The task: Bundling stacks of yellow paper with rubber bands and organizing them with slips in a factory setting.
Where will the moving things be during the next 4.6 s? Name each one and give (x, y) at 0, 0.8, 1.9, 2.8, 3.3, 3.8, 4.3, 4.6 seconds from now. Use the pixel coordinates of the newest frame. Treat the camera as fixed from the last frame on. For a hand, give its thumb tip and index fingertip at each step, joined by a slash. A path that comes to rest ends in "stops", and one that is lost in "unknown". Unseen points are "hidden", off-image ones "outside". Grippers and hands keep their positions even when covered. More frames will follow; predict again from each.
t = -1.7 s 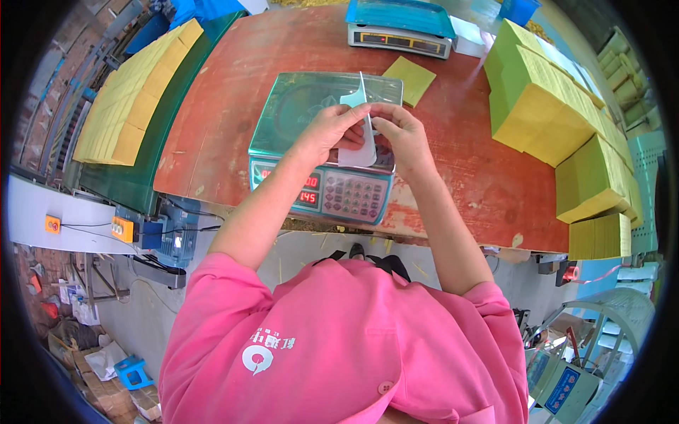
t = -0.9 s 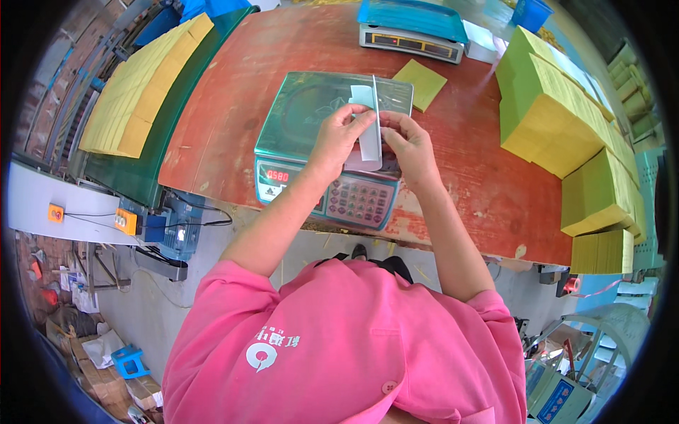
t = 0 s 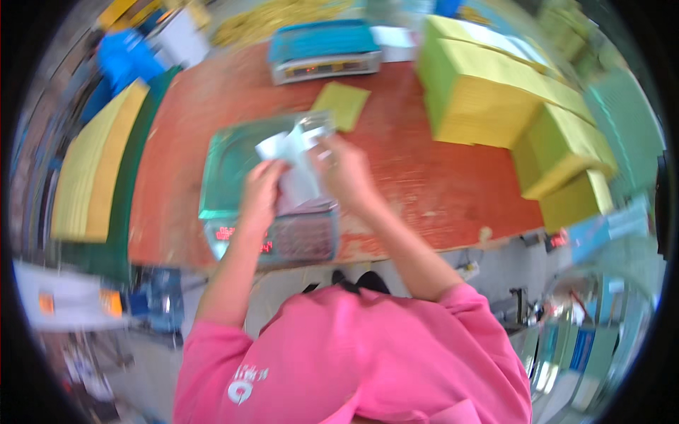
stack of yellow paper: (576, 201) (576, 201) (576, 201) (576, 206) (569, 229) (515, 321) (490, 371) (485, 369)
white paper slip: (276, 151) (472, 197) (595, 188) (594, 197) (584, 221) (521, 297) (498, 357) (498, 361)
white paper slip: (301, 164) (485, 216) (513, 252) (549, 232) (535, 267) (512, 380) (496, 419) (497, 413)
left hand: (282, 163)/(288, 168) (463, 174)/(468, 176) (594, 174)/(597, 167) (598, 189)/(598, 181) (586, 211)/(591, 202) (533, 304)/(534, 301) (504, 363)/(504, 360) (505, 355)/(502, 357)
right hand: (315, 153)/(319, 140) (497, 223)/(499, 227) (519, 263)/(517, 259) (551, 237)/(551, 230) (541, 272)/(541, 261) (514, 391)/(519, 377) outside/(502, 414) (498, 415)/(499, 409)

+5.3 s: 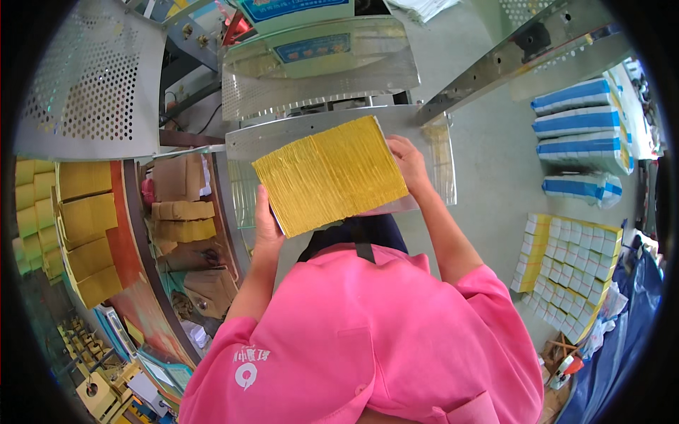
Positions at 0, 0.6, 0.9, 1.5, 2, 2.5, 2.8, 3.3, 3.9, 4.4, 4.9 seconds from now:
stack of yellow paper: (330, 176) (332, 176) (329, 173) (370, 139) (380, 129) (372, 134) (374, 128) (355, 155) (359, 155) (355, 157) (363, 140)
white paper slip: (274, 216) (270, 204) hidden hidden hidden hidden hidden (298, 176) (291, 156) hidden hidden
left hand: (259, 187)/(282, 176) (258, 184)/(278, 180) (276, 175)/(290, 174) (330, 173)/(323, 157) (331, 156)/(323, 137) (334, 166)/(326, 150) (324, 156)/(326, 146) (295, 151)/(308, 156) (287, 158)/(305, 151) (283, 162)/(305, 152) (295, 137)/(315, 126)
right hand: (387, 152)/(382, 141) (394, 144)/(385, 148) (385, 145)/(375, 150) (432, 131)/(428, 123) (371, 143)/(371, 95) (450, 151)/(458, 123) (424, 148)/(429, 128) (408, 136)/(420, 146) (426, 137)/(417, 138) (422, 135)/(411, 137) (423, 126)/(411, 110)

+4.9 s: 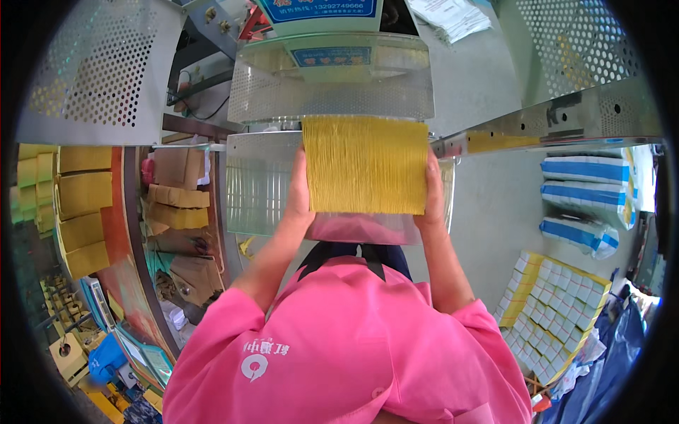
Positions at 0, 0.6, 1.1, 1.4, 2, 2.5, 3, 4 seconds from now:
stack of yellow paper: (366, 165) (365, 127) (368, 129) (366, 124) (369, 122) (336, 175) (336, 182) (338, 182)
left hand: (296, 154)/(319, 144) (302, 116)/(319, 110) (312, 120)/(324, 111) (317, 115)/(327, 107) (323, 108)/(335, 105) (277, 174)/(295, 172) (275, 178)/(278, 173) (290, 180)/(288, 167)
right hand: (429, 164)/(420, 143) (427, 127)/(417, 108) (428, 127)/(417, 109) (425, 121)/(412, 112) (419, 121)/(409, 115) (400, 165)/(386, 154) (406, 182)/(406, 172) (399, 179)/(399, 177)

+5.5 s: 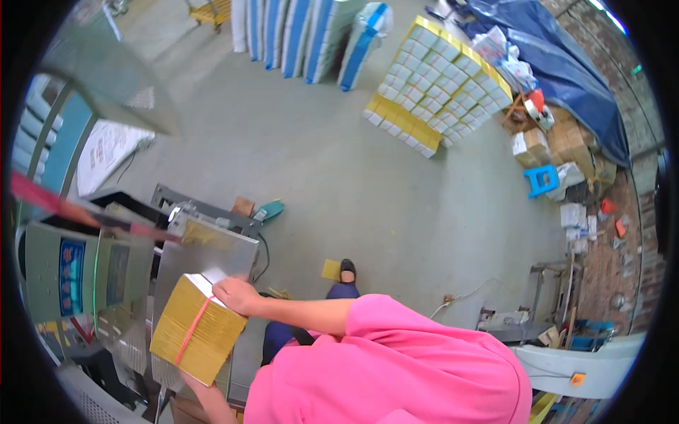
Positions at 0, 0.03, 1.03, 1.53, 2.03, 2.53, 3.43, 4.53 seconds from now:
stack of yellow paper: (197, 330) (204, 328) (462, 158) (473, 130) (456, 154) (440, 152) (440, 150) hidden
left hand: (181, 351)/(185, 339) (183, 348)/(188, 336) (436, 139)/(435, 146) (448, 123)/(450, 128) (441, 161)/(442, 162) (428, 160)/(429, 161) (415, 182)/(407, 190) (457, 260)/(451, 263)
right hand: (214, 291)/(218, 293) (222, 289)/(224, 291) (471, 167)/(466, 165) (480, 133)/(474, 133) (456, 150)/(451, 151) (441, 144)/(437, 144) (454, 152)/(452, 157) (422, 166)/(417, 166)

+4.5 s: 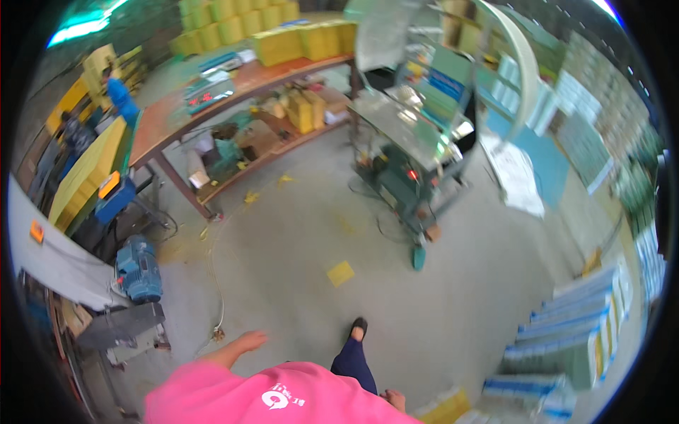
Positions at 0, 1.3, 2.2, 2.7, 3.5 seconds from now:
left hand: (263, 345)/(265, 341) (224, 82)/(223, 86) (219, 79)/(219, 84) (215, 76)/(217, 82) (215, 77)/(215, 79)
right hand: (380, 396)/(384, 393) (321, 150)/(321, 154) (228, 80)/(226, 81) (222, 78)/(220, 80) (222, 79)/(218, 78)

